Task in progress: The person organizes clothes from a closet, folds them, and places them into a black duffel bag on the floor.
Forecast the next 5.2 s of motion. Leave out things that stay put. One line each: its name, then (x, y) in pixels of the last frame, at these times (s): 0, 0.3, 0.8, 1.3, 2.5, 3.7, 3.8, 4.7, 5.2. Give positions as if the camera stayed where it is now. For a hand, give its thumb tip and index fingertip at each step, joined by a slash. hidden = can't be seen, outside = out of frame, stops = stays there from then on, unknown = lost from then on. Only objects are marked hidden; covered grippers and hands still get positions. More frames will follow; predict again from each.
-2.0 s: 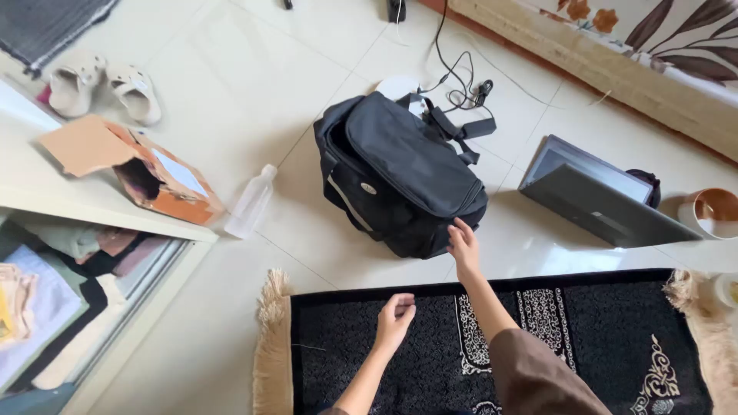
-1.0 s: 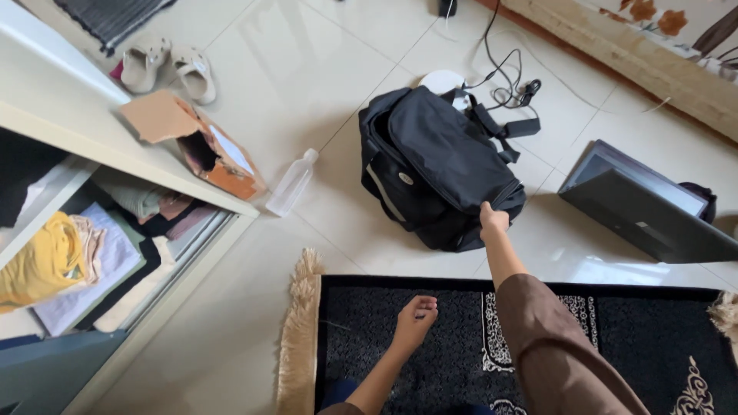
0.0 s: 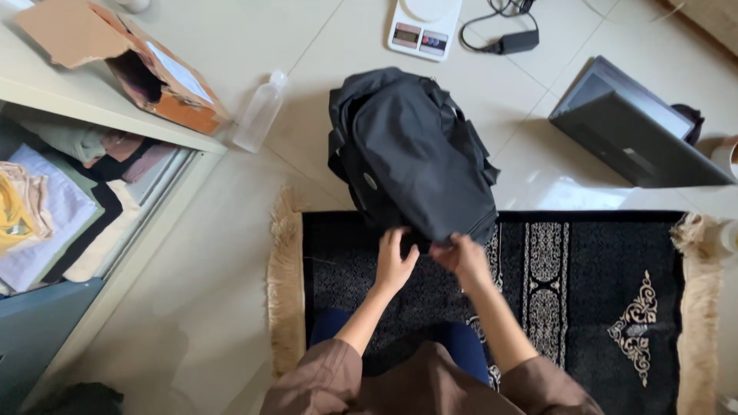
black duffel bag: (413, 159) (405, 157) (414, 151) (408, 152) (405, 169) (382, 186) (384, 182) (382, 179) (389, 174)
left hand: (415, 245)/(408, 231) (425, 244)/(421, 223) (426, 243)/(420, 232) (428, 247)/(415, 230) (402, 259)/(394, 253) (449, 253)/(446, 267) (450, 253)/(444, 267) (438, 266)/(438, 266) (350, 260)/(351, 261)
right hand: (457, 236)/(443, 242) (543, 184)/(529, 183) (516, 154)/(512, 154) (494, 179)/(511, 184) (457, 250)/(447, 228) (447, 271)/(448, 269) (445, 271)/(444, 266) (436, 236)/(442, 257) (443, 224)/(453, 237)

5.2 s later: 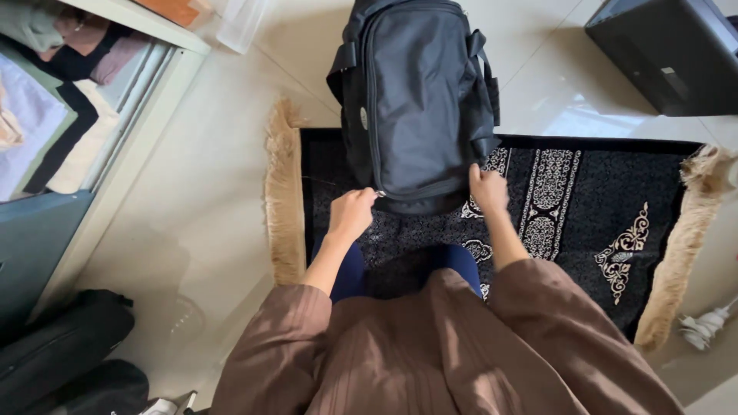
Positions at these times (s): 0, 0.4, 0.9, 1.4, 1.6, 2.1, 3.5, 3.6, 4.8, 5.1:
black duffel bag: (417, 104) (410, 101) (419, 98) (406, 103) (401, 99) (401, 105) (224, 204) (224, 204) (234, 185) (241, 177)
left hand: (367, 198)/(368, 199) (376, 205)/(374, 204) (367, 207)/(374, 197) (344, 78)/(344, 78) (348, 56)/(341, 58) (361, 76)/(351, 82) (269, 243)/(275, 239) (275, 246)/(281, 241) (259, 261)/(255, 265) (222, 258)/(218, 262)
right hand: (468, 166)/(475, 181) (385, 213)/(399, 199) (393, 204)/(401, 208) (398, 214)/(402, 217) (388, 210)/(403, 214) (414, 197)/(410, 208) (309, 240)/(309, 235) (304, 237)/(305, 234) (303, 228)/(299, 230) (332, 131)/(328, 130)

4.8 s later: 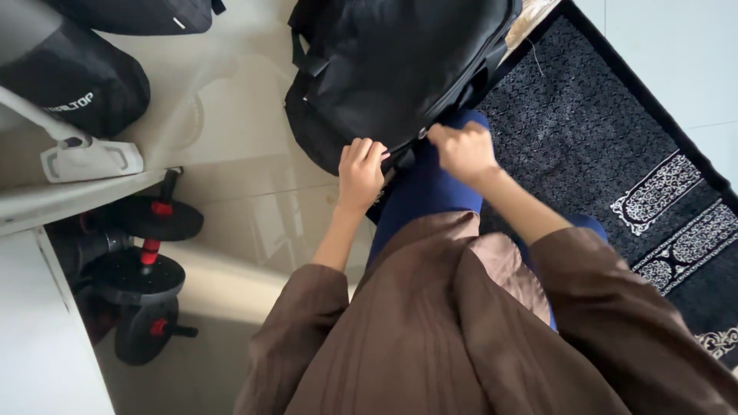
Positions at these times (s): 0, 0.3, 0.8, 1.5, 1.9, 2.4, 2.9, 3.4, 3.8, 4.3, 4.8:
black duffel bag: (392, 63) (396, 62) (390, 45) (365, 44) (366, 30) (347, 29) (360, 28) (361, 31) (347, 35) (351, 33) (366, 30)
left hand: (387, 153)/(382, 154) (363, 129)/(361, 130) (335, 67)/(332, 67) (385, 121)/(373, 74) (381, 98)/(380, 91) (319, 23)/(319, 22) (377, 83)/(361, 52) (377, 90)/(365, 79) (375, 94)/(365, 65) (371, 91)/(363, 90) (377, 84)/(366, 86)
right hand: (441, 140)/(436, 141) (508, 54)/(501, 52) (496, 18)/(502, 18) (386, 153)/(387, 118) (396, 113)/(405, 98) unknown

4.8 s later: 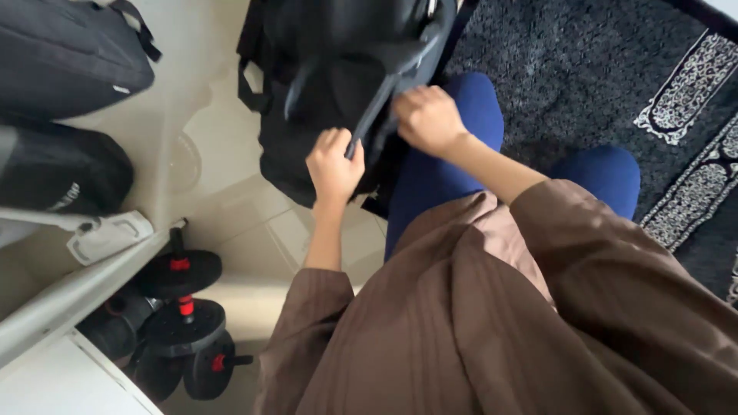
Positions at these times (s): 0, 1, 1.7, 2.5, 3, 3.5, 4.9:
black duffel bag: (344, 83) (340, 91) (334, 92) (340, 77) (348, 85) (369, 72) (384, 88)
left hand: (359, 141)/(347, 146) (355, 139)/(346, 143) (357, 138)/(350, 142) (363, 138)/(353, 141) (370, 128)/(355, 127) (439, 135)/(453, 115) (433, 146)/(423, 125)
right hand: (405, 121)/(405, 103) (426, 142)/(413, 128) (430, 115)/(430, 93) (396, 163)/(401, 162) (384, 181)/(391, 178) (508, 37)/(504, 39) outside

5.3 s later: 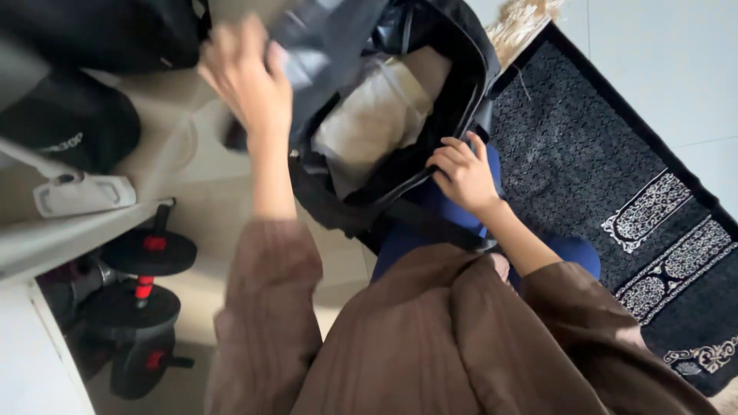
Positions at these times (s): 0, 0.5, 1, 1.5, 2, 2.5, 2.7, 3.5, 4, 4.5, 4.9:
black duffel bag: (386, 115) (401, 99) (370, 107) (368, 135) (374, 140) (379, 123) (381, 95) (400, 86) (382, 65) stops
plastic-wrapped cream pouch with purse: (371, 124) (371, 124) (371, 124) (371, 124) (371, 124) (371, 124) (371, 124) (393, 99) (421, 93) (464, 130) (493, 141)
left hand: (281, 59)/(268, 53) (343, 65)/(315, 14) (302, 153)/(278, 157) (271, 168)/(265, 163) (260, 170)/(266, 170) (270, 151)/(260, 156) (327, 126)/(313, 111) (392, 119)/(362, 90) (400, 147)/(365, 103) (429, 159)/(413, 96) (453, 157)/(448, 94)
right hand: (433, 176)/(427, 163) (458, 172)/(456, 162) (427, 55)/(431, 39) (395, 44)/(378, 43) (380, 42)/(406, 42) (402, 75)/(393, 50) (427, 127)/(424, 122) (439, 132)/(435, 126) (447, 155)/(480, 88) (471, 160)/(493, 99) (493, 176)/(522, 121)

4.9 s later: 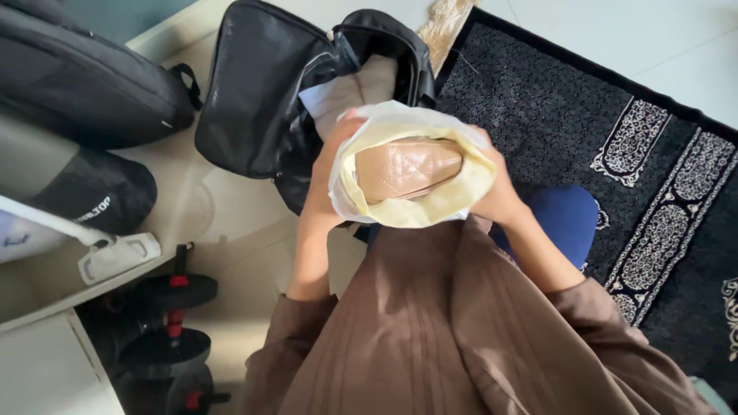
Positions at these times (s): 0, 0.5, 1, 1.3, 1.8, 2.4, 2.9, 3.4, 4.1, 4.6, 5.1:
plastic-wrapped cream pouch with purse: (412, 165) (463, 160) (466, 160) (454, 172) (400, 167) (195, 234) (189, 224) (221, 195) (240, 189) (220, 245) (220, 245)
left hand: (390, 184)/(368, 131) (438, 178)/(422, 121) (436, 168)/(430, 121) (427, 178)/(420, 134) (384, 184)/(355, 134) (208, 238)/(151, 224) (173, 235)/(207, 220) (233, 218)/(237, 208) (244, 220)/(221, 212) (239, 205)/(223, 189) (298, 128)/(294, 121)
right hand: (434, 192)/(444, 137) (473, 192)/(494, 145) (471, 199)/(496, 155) (462, 208)/(487, 157) (435, 187)/(441, 136) (263, 240)/(248, 205) (236, 252)/(223, 232) (264, 235)/(246, 213) (250, 233)/(242, 207) (296, 208)/(286, 188) (325, 119)/(314, 97)

